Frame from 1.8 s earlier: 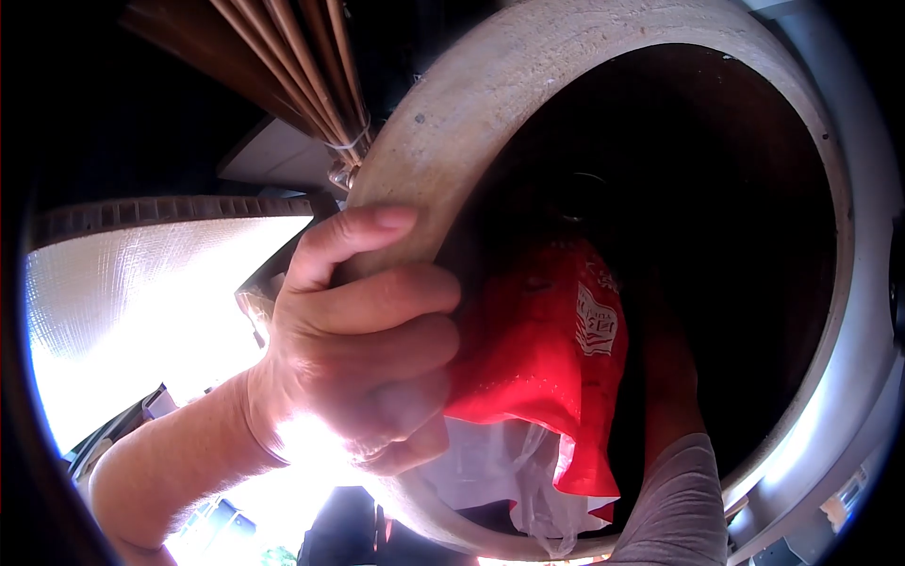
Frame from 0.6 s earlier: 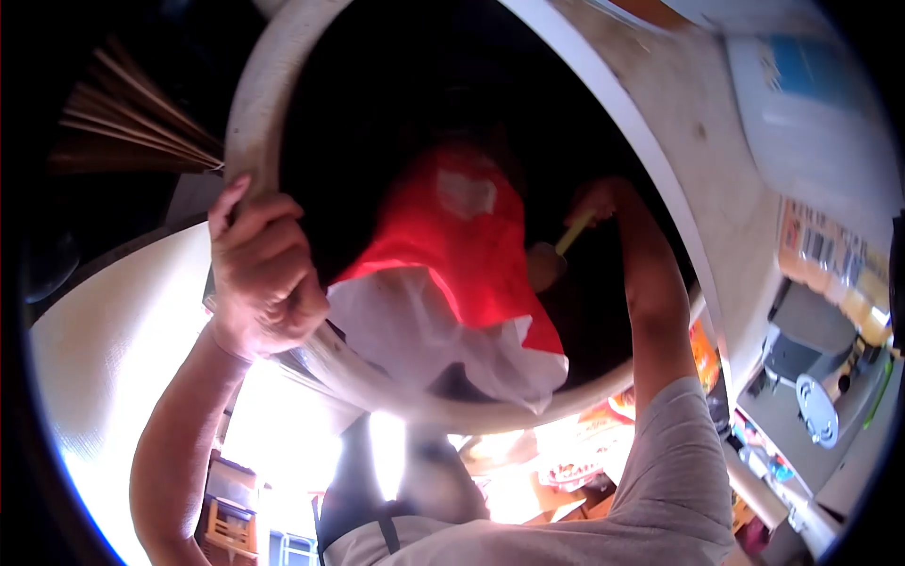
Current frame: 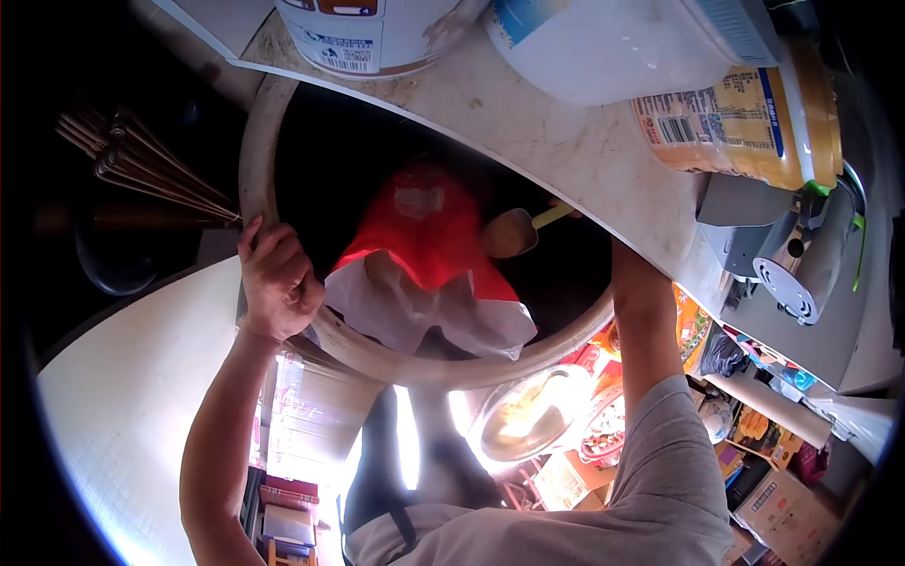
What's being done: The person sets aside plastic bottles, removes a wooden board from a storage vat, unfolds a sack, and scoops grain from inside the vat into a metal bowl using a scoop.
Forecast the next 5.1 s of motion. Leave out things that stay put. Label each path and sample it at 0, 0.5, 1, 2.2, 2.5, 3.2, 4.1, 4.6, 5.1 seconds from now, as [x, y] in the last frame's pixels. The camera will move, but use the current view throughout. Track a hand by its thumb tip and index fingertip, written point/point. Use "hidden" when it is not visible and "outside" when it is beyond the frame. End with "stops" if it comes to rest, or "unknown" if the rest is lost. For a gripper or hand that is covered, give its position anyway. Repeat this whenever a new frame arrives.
metal scoop with green handle: [518, 231] [491, 188] [583, 360] [570, 429] [569, 437] [571, 265] [565, 241] [566, 240] [573, 245]
red sack with white lining: [424, 262] [424, 262] [424, 262] [424, 262] [424, 262] [424, 262] [436, 271] [457, 280] [494, 303]
translucent plastic bag of grain: [452, 311] [452, 311] hidden hidden hidden hidden hidden hidden [472, 319]
left hand: [309, 271]/[303, 277] [306, 280]/[298, 283] [313, 282]/[303, 282] [347, 276]/[322, 252] [346, 287]/[327, 272] [332, 283]/[325, 276] [409, 311]/[426, 296] [491, 342]/[483, 319] [445, 301]/[440, 299]
right hand: [551, 196]/[557, 211] [551, 196]/[541, 213] [623, 397]/[609, 403] [533, 459]/[532, 457] [555, 458]/[543, 461] [583, 336]/[596, 322] [575, 295]/[582, 295] stops

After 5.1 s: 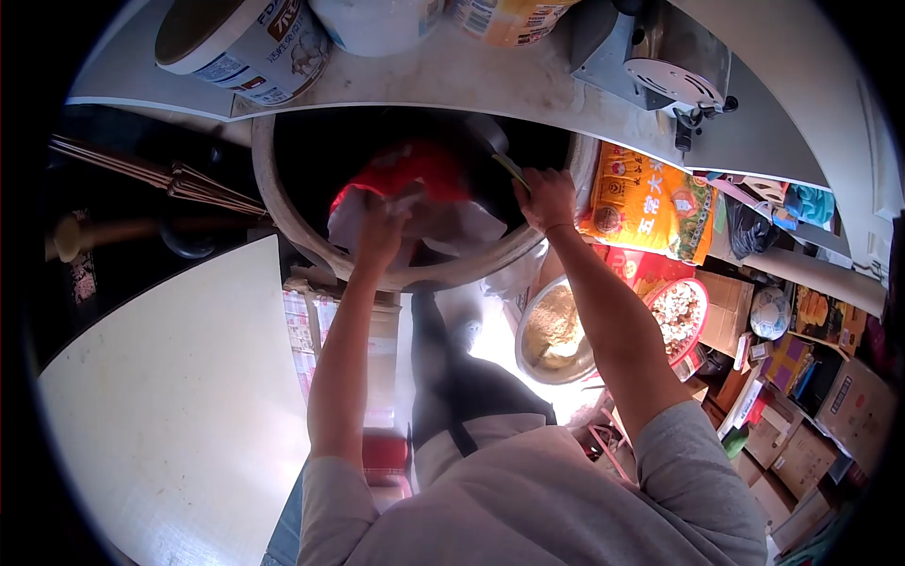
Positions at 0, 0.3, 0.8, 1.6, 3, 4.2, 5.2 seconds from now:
metal scoop with green handle: [493, 141] [497, 143] [497, 141] [498, 149] [432, 206] [424, 206] [439, 207]
red sack with white lining: [417, 191] [395, 190] stops
translucent plastic bag of grain: [421, 215] [416, 212] [402, 224] [359, 211] [291, 215] [344, 153] [359, 120]
left hand: [406, 212]/[405, 214] [422, 214]/[418, 224] [389, 239]/[398, 261] [76, 308]/[143, 363] [62, 254]/[87, 246] [316, 104]/[320, 95] [299, 64]/[305, 45]
right hand: [519, 181]/[528, 183] [521, 181]/[530, 183] [523, 183]/[532, 183] [523, 186]/[532, 186] [463, 213]/[460, 209] [464, 231]/[471, 223] [466, 232]/[466, 217]

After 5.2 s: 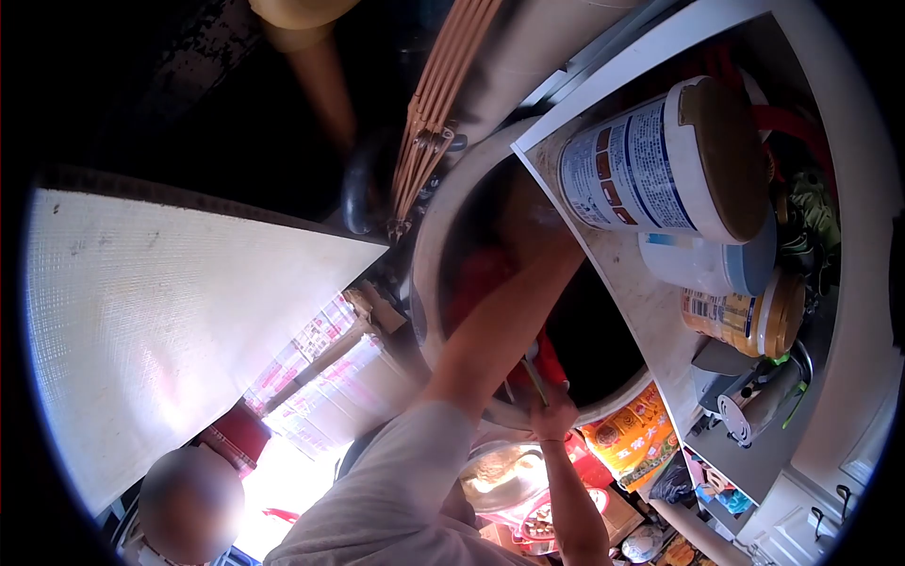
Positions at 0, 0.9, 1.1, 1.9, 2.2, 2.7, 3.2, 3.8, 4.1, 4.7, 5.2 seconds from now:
metal scoop with green handle: [530, 357] [527, 348] [530, 350] [539, 384] [530, 349] [529, 344] [531, 345] [538, 345] [550, 353] [562, 423] [561, 412]
red sack with white lining: [484, 290] [484, 290] [484, 290] [484, 290] [484, 290] [484, 290] [484, 290] [484, 290] [484, 290] [496, 311] [495, 309]
translucent plastic bag of grain: [516, 212] [502, 215] [507, 218] [520, 217] [497, 206] [511, 218] [516, 231] [516, 231] [516, 231] [516, 231] hidden
left hand: [582, 169]/[602, 162] [534, 191]/[546, 186] [536, 222]/[542, 221] [583, 200]/[597, 191] [532, 201]/[537, 195] [524, 211]/[525, 209] [493, 213]/[483, 207] [485, 289]/[480, 285] [488, 315]/[468, 310] [482, 329]/[461, 319] [480, 321]/[459, 313]
right hand: [535, 392]/[544, 382] [537, 393]/[543, 383] [538, 392]/[543, 382] [539, 391]/[545, 384] [538, 393]/[544, 386] [540, 391]/[545, 383] [543, 392]/[550, 382] [545, 398]/[552, 388] [553, 401]/[560, 390] [580, 459]/[582, 452] [584, 429]/[583, 418]

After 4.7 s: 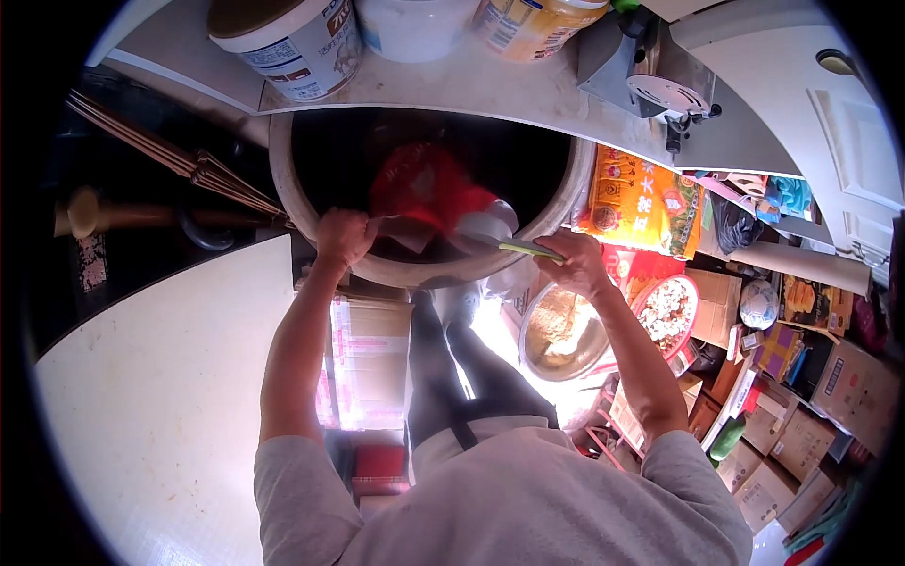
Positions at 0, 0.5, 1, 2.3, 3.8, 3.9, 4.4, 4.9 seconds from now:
metal scoop with green handle: [488, 235] [488, 228] [503, 199] [584, 345] [577, 323] [582, 326] [594, 339] [565, 345]
red sack with white lining: [431, 201] [432, 202] [420, 210] [398, 195] [395, 203] [396, 204] [404, 205] [407, 202]
long-handled wooden spoon: hidden [583, 298] [583, 298] [583, 298] [584, 296] [589, 302] [582, 322] [548, 338]
left hand: [377, 223]/[361, 230] [372, 219]/[357, 227] [370, 222]/[350, 225] [360, 207]/[347, 206] [359, 211]/[346, 218] stops
right hand: [541, 255]/[537, 247] [524, 225]/[518, 217] [528, 210]/[527, 197] [574, 357]/[572, 358] [541, 335]/[545, 340] [545, 337]/[545, 339] [570, 349]/[562, 351] [542, 356]/[533, 359]

